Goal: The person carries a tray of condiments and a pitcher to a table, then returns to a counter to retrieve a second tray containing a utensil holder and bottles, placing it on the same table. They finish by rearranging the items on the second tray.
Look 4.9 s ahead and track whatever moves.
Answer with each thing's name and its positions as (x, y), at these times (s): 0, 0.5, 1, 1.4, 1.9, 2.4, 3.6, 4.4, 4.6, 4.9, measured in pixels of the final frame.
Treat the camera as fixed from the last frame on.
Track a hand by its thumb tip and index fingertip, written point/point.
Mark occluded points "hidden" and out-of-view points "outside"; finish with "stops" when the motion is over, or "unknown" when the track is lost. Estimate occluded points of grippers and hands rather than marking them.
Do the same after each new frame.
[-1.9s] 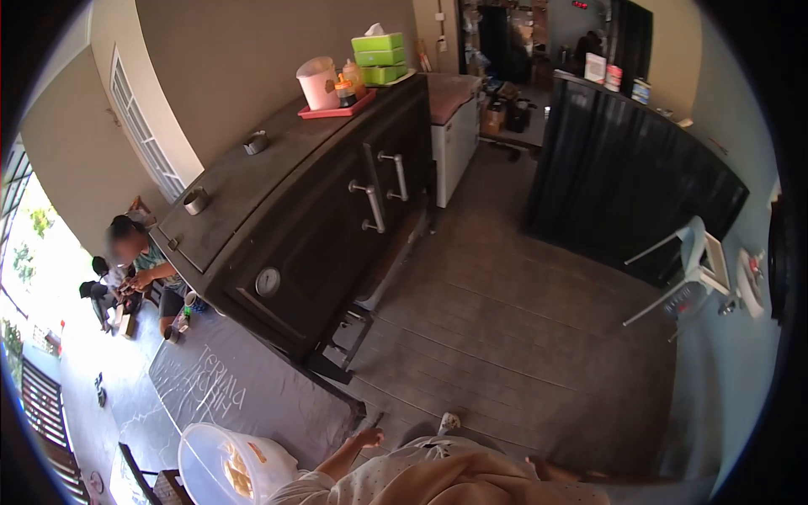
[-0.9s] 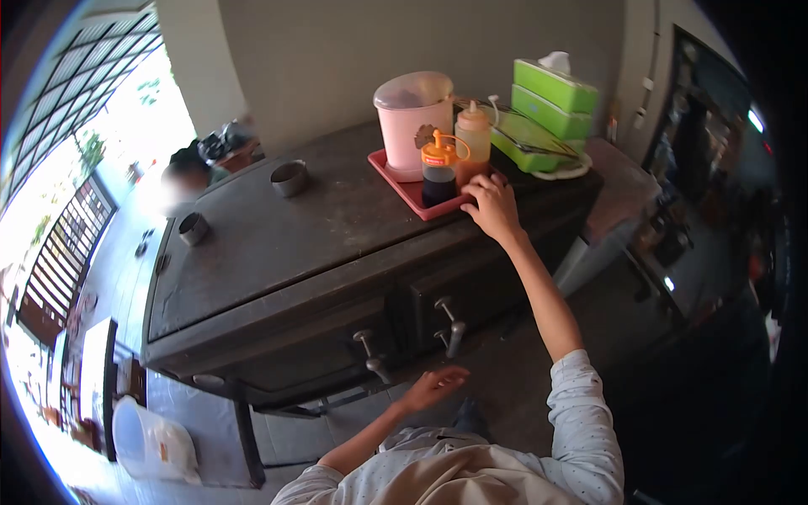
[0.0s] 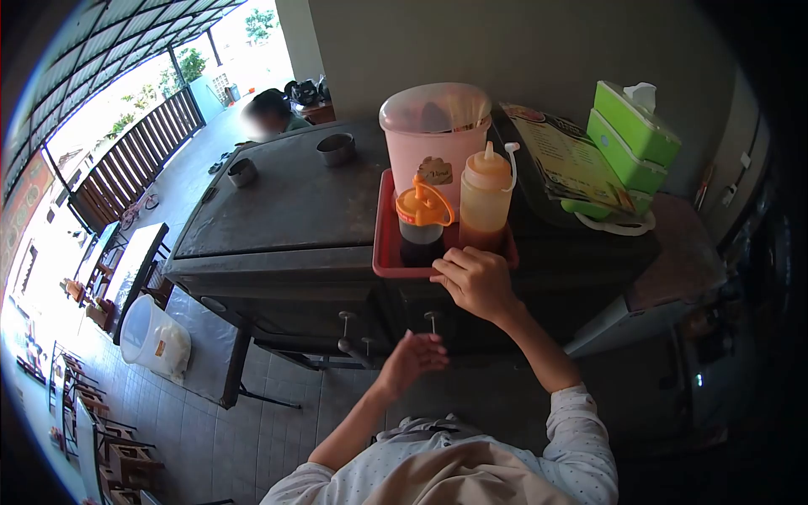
red plastic tray: (442, 240) (444, 276) (437, 300) (364, 347) (220, 448) (174, 480) (88, 422) (72, 378) (67, 368) (64, 358)
pink utensil holder with cutlery: (436, 151) (427, 185) (409, 205) (308, 261) (148, 410) (126, 470) (65, 412) (57, 370) (53, 361) (52, 349)
translucent utensil holder lid: (436, 110) (424, 140) (404, 158) (304, 229) (154, 388) (119, 449) (64, 397) (56, 360) (53, 351) (52, 341)
dark sauce bottle with orange cap: (422, 225) (430, 266) (423, 296) (340, 362) (197, 467) (163, 491) (82, 425) (66, 379) (62, 370) (60, 359)
orange sauce squeeze bottle: (485, 202) (498, 234) (493, 252) (394, 295) (181, 425) (136, 457) (73, 404) (62, 364) (58, 356) (56, 345)
left hand: (411, 333)/(439, 340) (384, 298)/(404, 288) (380, 334)/(390, 313) (305, 407)/(309, 378) (199, 498)/(200, 481) outside (89, 439)/(90, 437) (71, 389)/(72, 388) (65, 380)/(67, 379) (61, 369)/(63, 368)
right hand: (439, 280)/(442, 267) (478, 320)/(486, 307) (523, 294)/(497, 284) (437, 345)/(419, 313) (224, 444)/(216, 421) (157, 457)/(155, 450) (79, 403)/(79, 400) (66, 363)/(66, 361) (62, 355)/(62, 353) (60, 347)/(60, 345)

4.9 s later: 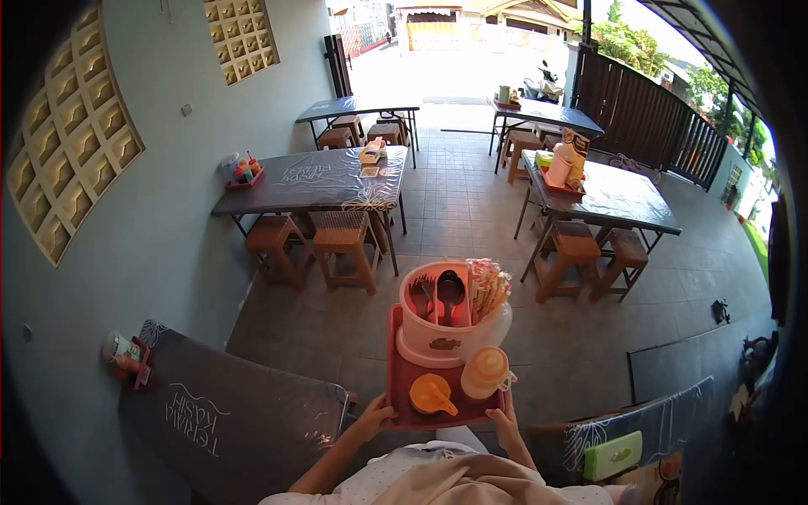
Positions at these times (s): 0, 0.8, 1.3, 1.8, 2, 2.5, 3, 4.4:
red plastic tray: (444, 375) (447, 165) (444, 117) (426, 99) (412, 96) (379, 89) (348, 90) (317, 98)
pink utensil holder with cutlery: (446, 318) (442, 155) (438, 113) (414, 99) (398, 98) (369, 92) (335, 95) (312, 102)
translucent utensil holder lid: (492, 328) (465, 160) (456, 116) (429, 99) (411, 97) (379, 90) (345, 93) (319, 99)
dark sauce bottle with orange cap: (429, 395) (441, 174) (440, 123) (425, 104) (410, 100) (380, 92) (348, 92) (320, 99)
orange sauce squeeze bottle: (485, 374) (466, 171) (459, 122) (436, 102) (420, 99) (386, 90) (353, 90) (324, 97)
left hand: (394, 410)/(401, 391) (425, 198)/(428, 197) (430, 140)/(433, 140) (421, 119)/(420, 121) (409, 116)/(408, 119) (377, 106)/(376, 107) (350, 104)/(348, 106) (321, 106)/(322, 107)
right hand: (488, 411)/(494, 383) (476, 188)/(475, 181) (468, 130)/(467, 127) (446, 105)/(442, 104) (430, 99)/(426, 99) (395, 91)/(390, 93) (362, 91)/(357, 92) (329, 98)/(329, 99)

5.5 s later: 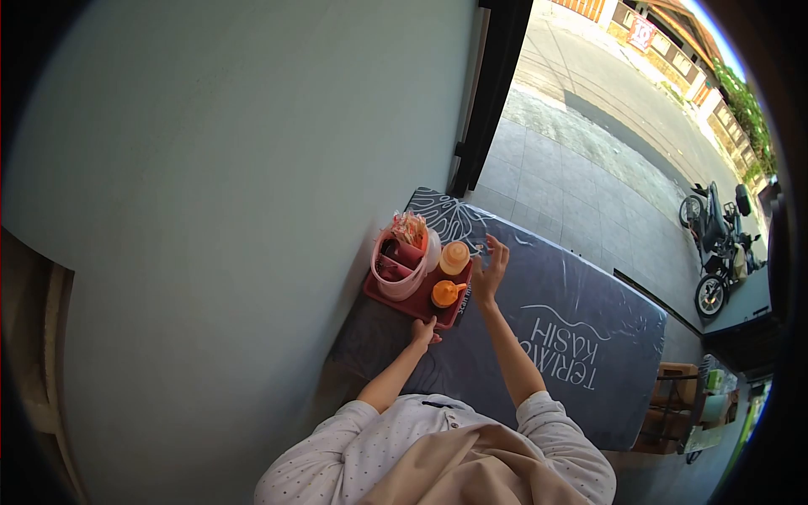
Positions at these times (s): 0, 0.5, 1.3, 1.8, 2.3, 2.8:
translucent utensil holder lid: (432, 251) (428, 246) (410, 247) (390, 248) (398, 246) (398, 249)
orange sauce squeeze bottle: (454, 259) (452, 264) (446, 274) stops
left hand: (436, 315)/(436, 322) (386, 329)/(387, 334) (394, 327)/(385, 316) (395, 282)/(382, 253) (407, 277)/(385, 243) (404, 284)/(384, 249)
right hand: (478, 258)/(488, 239) (429, 272)/(426, 215) (409, 219)/(415, 206) (403, 214)/(422, 211) (413, 210)/(420, 214) (418, 214)/(424, 215)

